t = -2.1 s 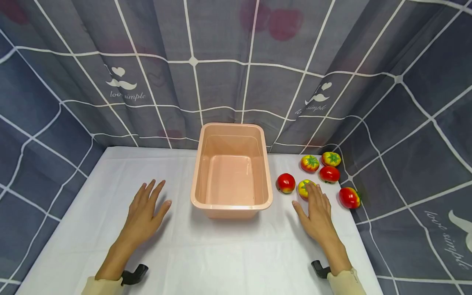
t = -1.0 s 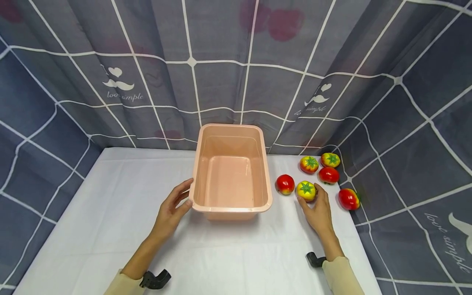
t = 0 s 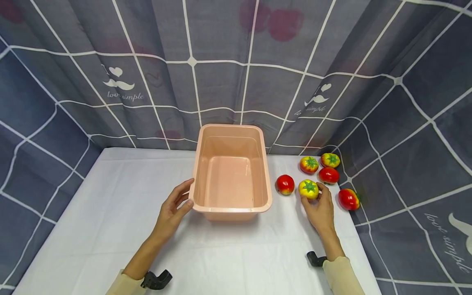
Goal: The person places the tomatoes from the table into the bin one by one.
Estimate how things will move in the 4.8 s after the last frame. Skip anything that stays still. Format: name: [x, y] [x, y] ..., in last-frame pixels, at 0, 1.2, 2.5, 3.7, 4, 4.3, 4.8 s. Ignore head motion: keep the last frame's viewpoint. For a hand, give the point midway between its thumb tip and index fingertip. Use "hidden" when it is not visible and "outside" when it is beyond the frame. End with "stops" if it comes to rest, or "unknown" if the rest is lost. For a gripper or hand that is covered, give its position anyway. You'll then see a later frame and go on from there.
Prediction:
red and yellow tomato: [308, 189] [306, 177] [258, 161] [232, 163] [227, 199] stops
right hand: [311, 191] [308, 178] [263, 161] [240, 163] [242, 162] [247, 161] [271, 159]

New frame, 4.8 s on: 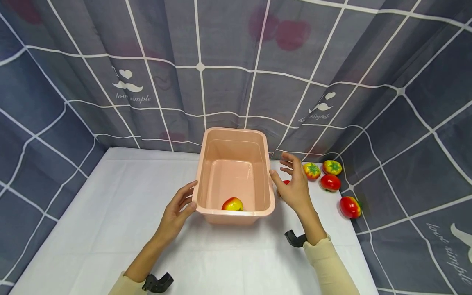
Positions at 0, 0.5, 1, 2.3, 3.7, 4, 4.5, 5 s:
red and yellow tomato: [286, 184] [286, 184] [287, 189] [289, 189] [298, 174] [296, 173] [286, 168] [268, 164]
right hand: [275, 164] [285, 173] [286, 181] [287, 186] [296, 170] [295, 169] [284, 164] [264, 160]

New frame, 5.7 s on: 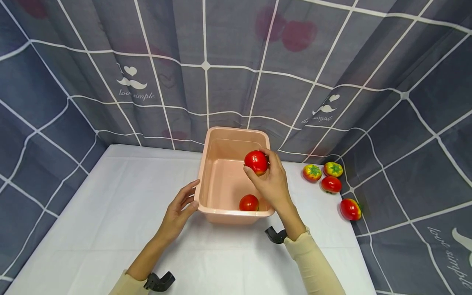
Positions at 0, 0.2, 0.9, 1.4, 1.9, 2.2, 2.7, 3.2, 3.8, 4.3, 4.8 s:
red and yellow tomato: [256, 162] [256, 162] [224, 160] stops
right hand: [251, 159] [250, 159] [248, 159] [258, 160] [284, 165] [304, 175] [331, 189] [348, 195] [350, 205] stops

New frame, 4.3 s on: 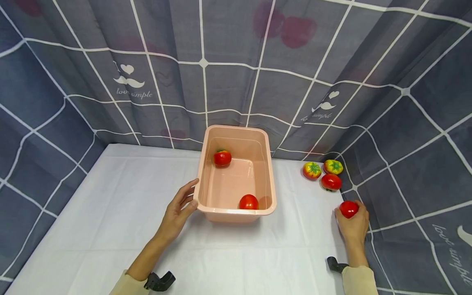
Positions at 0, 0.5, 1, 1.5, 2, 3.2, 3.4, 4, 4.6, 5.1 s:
red and yellow tomato: [349, 210] [350, 207] [352, 196] [353, 189] [345, 184] [309, 172] [305, 169] [290, 162] [274, 161] [267, 158]
right hand: [351, 208] [353, 205] [353, 191] [353, 182] [344, 179] [306, 167] [302, 164] [287, 158] [271, 156] [262, 155]

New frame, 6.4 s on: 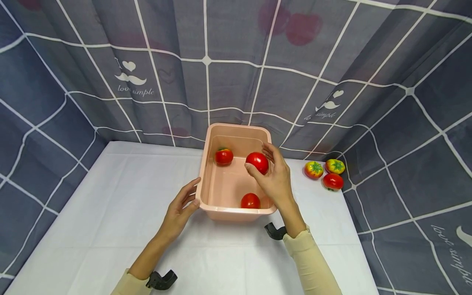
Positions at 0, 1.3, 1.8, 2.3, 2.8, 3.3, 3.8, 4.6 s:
right hand: [254, 154] [289, 157] [310, 164] [323, 170] [332, 177] stops

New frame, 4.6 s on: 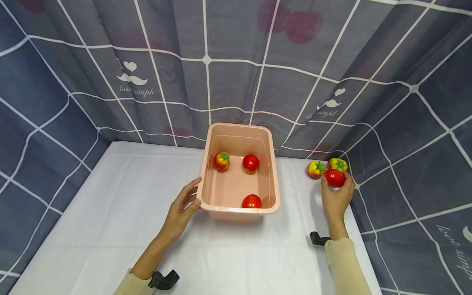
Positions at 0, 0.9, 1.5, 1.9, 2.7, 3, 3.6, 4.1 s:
red and yellow tomato: [334, 178] [323, 180] [321, 180] [312, 174] [281, 164] [273, 164] [263, 166] [260, 168]
right hand: [335, 176] [323, 178] [321, 178] [313, 173] [279, 164] [269, 164] [259, 165] [261, 164]

